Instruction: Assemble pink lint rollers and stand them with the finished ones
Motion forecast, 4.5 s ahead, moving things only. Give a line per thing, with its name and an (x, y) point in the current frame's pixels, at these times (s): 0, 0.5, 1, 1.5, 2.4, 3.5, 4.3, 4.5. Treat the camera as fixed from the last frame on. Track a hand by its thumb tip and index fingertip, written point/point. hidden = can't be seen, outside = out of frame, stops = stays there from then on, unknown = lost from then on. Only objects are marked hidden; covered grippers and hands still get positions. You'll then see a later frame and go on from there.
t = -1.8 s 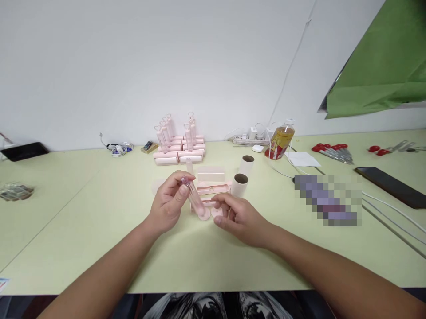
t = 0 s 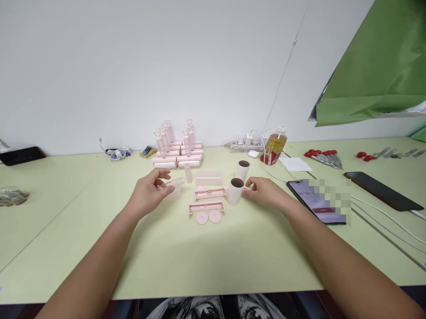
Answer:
clear pink handle tube: (174, 183) (177, 188) stops
white adhesive roll: (242, 170) (242, 170) (242, 169) (250, 160) (183, 210) (197, 225) (200, 217) (200, 217)
left hand: (174, 186)/(169, 176) (180, 188)/(175, 171) (184, 193)/(183, 178) (181, 191)/(182, 177) (196, 226)/(195, 207) (201, 244)/(210, 224) (210, 232)/(211, 210) (210, 232)/(213, 210)
right hand: (242, 191)/(247, 191) (246, 181)/(250, 181) (244, 176)/(242, 163) (257, 164)/(258, 162) (219, 216)/(217, 216) (218, 228)/(217, 230) (214, 224)/(213, 217) (213, 224)/(212, 216)

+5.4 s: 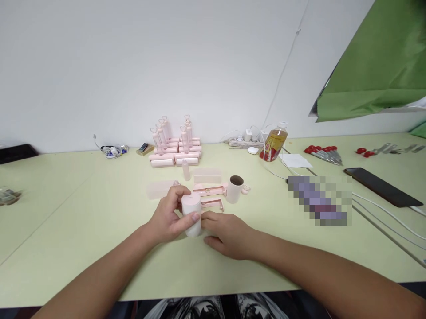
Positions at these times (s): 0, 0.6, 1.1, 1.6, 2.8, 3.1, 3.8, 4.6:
white adhesive roll: (192, 216) (189, 206) (188, 202) (184, 199) (199, 209) (201, 214) (199, 208) (187, 208)
round pink end cap: (191, 199) (170, 199) (167, 198) (163, 195) hidden hidden hidden hidden
round pink end cap: (200, 218) (200, 218) (204, 227) (209, 218) (227, 204) (227, 205) (219, 195) (197, 186)
left hand: (196, 214)/(190, 197) (183, 203)/(181, 186) (180, 199)/(179, 189) (173, 195)/(172, 185) (197, 212)/(199, 203) (200, 220)/(205, 197) (194, 210)/(201, 196) (189, 209)/(192, 181)
right hand: (209, 239)/(199, 231) (207, 238)/(200, 222) (205, 233)/(202, 229) (208, 227)/(201, 216) (223, 215)/(225, 197) (225, 214)/(222, 200) (235, 218)/(243, 190) (224, 218)/(220, 206)

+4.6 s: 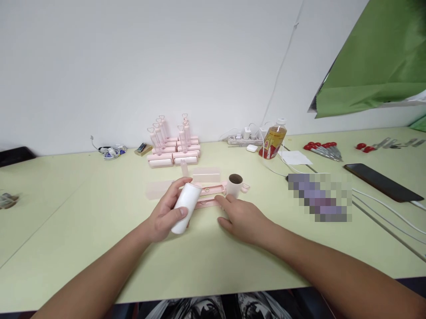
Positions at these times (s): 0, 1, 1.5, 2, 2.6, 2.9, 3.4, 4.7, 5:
white adhesive roll: (186, 208) (193, 209) (196, 217) (193, 229) (197, 231) (196, 233) (196, 235) (196, 222) (195, 224)
round pink end cap: (194, 186) (200, 190) (206, 198) (208, 212) hidden hidden hidden (208, 213) (209, 216)
pink roller frame: (206, 203) (202, 232) (206, 235) (202, 240) (208, 241) (210, 243) (210, 244) (207, 226) (205, 228)
left hand: (187, 209)/(190, 181) (198, 205)/(199, 186) (204, 211)/(207, 194) (197, 237)/(212, 213) (196, 254)/(213, 226) (190, 254)/(213, 229) (189, 255)/(212, 231) (196, 240)/(215, 210) (192, 242)/(218, 210)
right hand: (224, 218)/(219, 205) (212, 213)/(218, 219) (212, 205)/(218, 217) (210, 208)/(206, 223) (209, 220)/(206, 237) (208, 228)/(207, 238) (205, 232)/(209, 241) (211, 229)/(212, 214) (210, 232)/(210, 215)

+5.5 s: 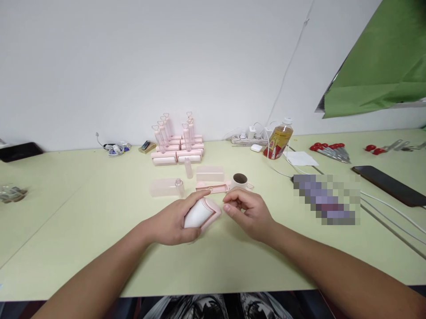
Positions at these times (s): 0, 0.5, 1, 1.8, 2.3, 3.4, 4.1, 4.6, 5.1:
clear pink handle tube: (180, 189) (180, 189) (180, 189) (180, 189) hidden (188, 202) (214, 206) (209, 213) (214, 215)
white adhesive roll: (198, 215) (197, 214) (206, 218) (206, 218) (182, 205) (145, 218) (170, 204) (176, 206) (177, 207)
pink roller frame: (210, 221) (209, 214) (216, 225) (218, 220) (189, 214) (155, 221) (180, 205) (186, 208) (188, 210)
left hand: (196, 231)/(210, 191) (205, 226)/(201, 182) (208, 232)/(206, 184) (217, 243)/(215, 190) (192, 208)/(192, 185) (164, 192)/(183, 190) (179, 189)/(186, 174) (188, 193)/(189, 178) (191, 196)/(189, 183)
right hand: (224, 206)/(225, 205) (233, 197)/(231, 192) (218, 224)/(212, 192) (216, 229)/(211, 194) (226, 206)/(222, 202) (214, 219)/(209, 204) (224, 216)/(217, 204) (223, 218)/(214, 218) (219, 223)/(211, 217)

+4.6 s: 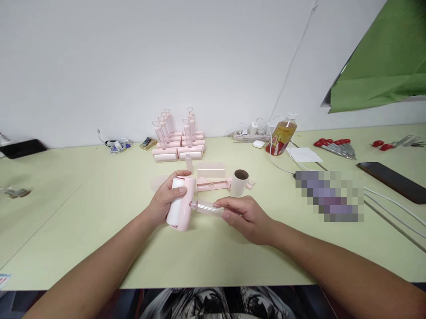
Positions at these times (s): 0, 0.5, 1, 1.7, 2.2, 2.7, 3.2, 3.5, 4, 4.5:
clear pink handle tube: (210, 208) (215, 211) (215, 213) (209, 192) (213, 192) (215, 204) (215, 210) (217, 209) (216, 203) (227, 206)
pink cap with hanging loop: (251, 184) (251, 184) (251, 184) (253, 181) (247, 193) (242, 208) (242, 215) (245, 215) (244, 205) (256, 207)
white adhesive roll: (176, 201) (178, 203) (180, 205) (172, 196) (176, 198) (179, 202) (181, 204) (182, 205) (182, 202) (191, 207)
pink roller frame: (186, 204) (188, 205) (191, 208) (184, 196) (187, 197) (190, 203) (191, 206) (193, 207) (192, 203) (202, 206)
left hand: (188, 188)/(189, 174) (192, 192)/(190, 179) (196, 195)/(192, 182) (186, 182)/(181, 171) (189, 183)/(183, 173) (194, 190)/(188, 178) (198, 194)/(190, 181) (198, 194)/(191, 182) (195, 189)/(191, 181) (190, 183)/(190, 172)
right hand: (223, 214)/(215, 214) (220, 218)/(212, 213) (218, 221)/(211, 215) (250, 185)/(254, 184) (242, 197)/(235, 185) (230, 214)/(218, 207) (230, 228)/(225, 217) (233, 221)/(229, 216) (248, 227)/(231, 201) (231, 216)/(228, 207)

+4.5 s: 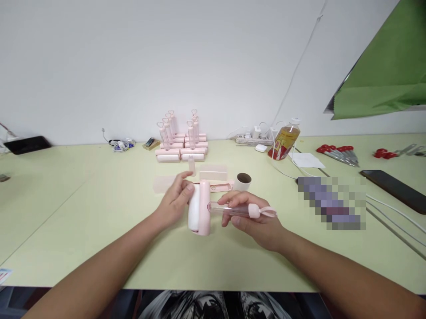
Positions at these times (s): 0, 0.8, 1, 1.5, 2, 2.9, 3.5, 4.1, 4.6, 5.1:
clear pink handle tube: (230, 209) (239, 208) (238, 209) (238, 207) (240, 207) (220, 126) stops
pink cap with hanging loop: (259, 211) (272, 220) (270, 220) (272, 217) (280, 216) (222, 115) stops
white adhesive roll: (194, 208) (199, 194) (199, 195) (199, 194) (199, 198) (218, 141) stops
pink roller frame: (204, 208) (210, 197) (210, 198) (210, 197) (211, 201) (218, 136) stops
translucent roller cover: (164, 184) (185, 189) (188, 191) (190, 192) (196, 198) (219, 143) stops
clear pink handle tube: (192, 165) (192, 165) (192, 165) (192, 165) (192, 165) (192, 165) (192, 165) (192, 165) (190, 166) (184, 176)
left hand: (193, 184)/(193, 173) (189, 183)/(195, 181) (192, 185)/(200, 184) (193, 187)/(201, 181) (192, 182)/(213, 191) (203, 195)/(204, 197) (203, 199)/(204, 200) (206, 201)/(205, 202) (194, 187)/(193, 194) (188, 180)/(185, 174)
right hand: (234, 219)/(231, 210) (241, 219)/(236, 211) (240, 221)/(235, 212) (239, 217)/(235, 210) (237, 219)/(234, 203) (220, 126)/(223, 125) (225, 125)/(231, 118) (199, 160)/(196, 153) (191, 163)/(191, 161) (186, 172)/(190, 171)

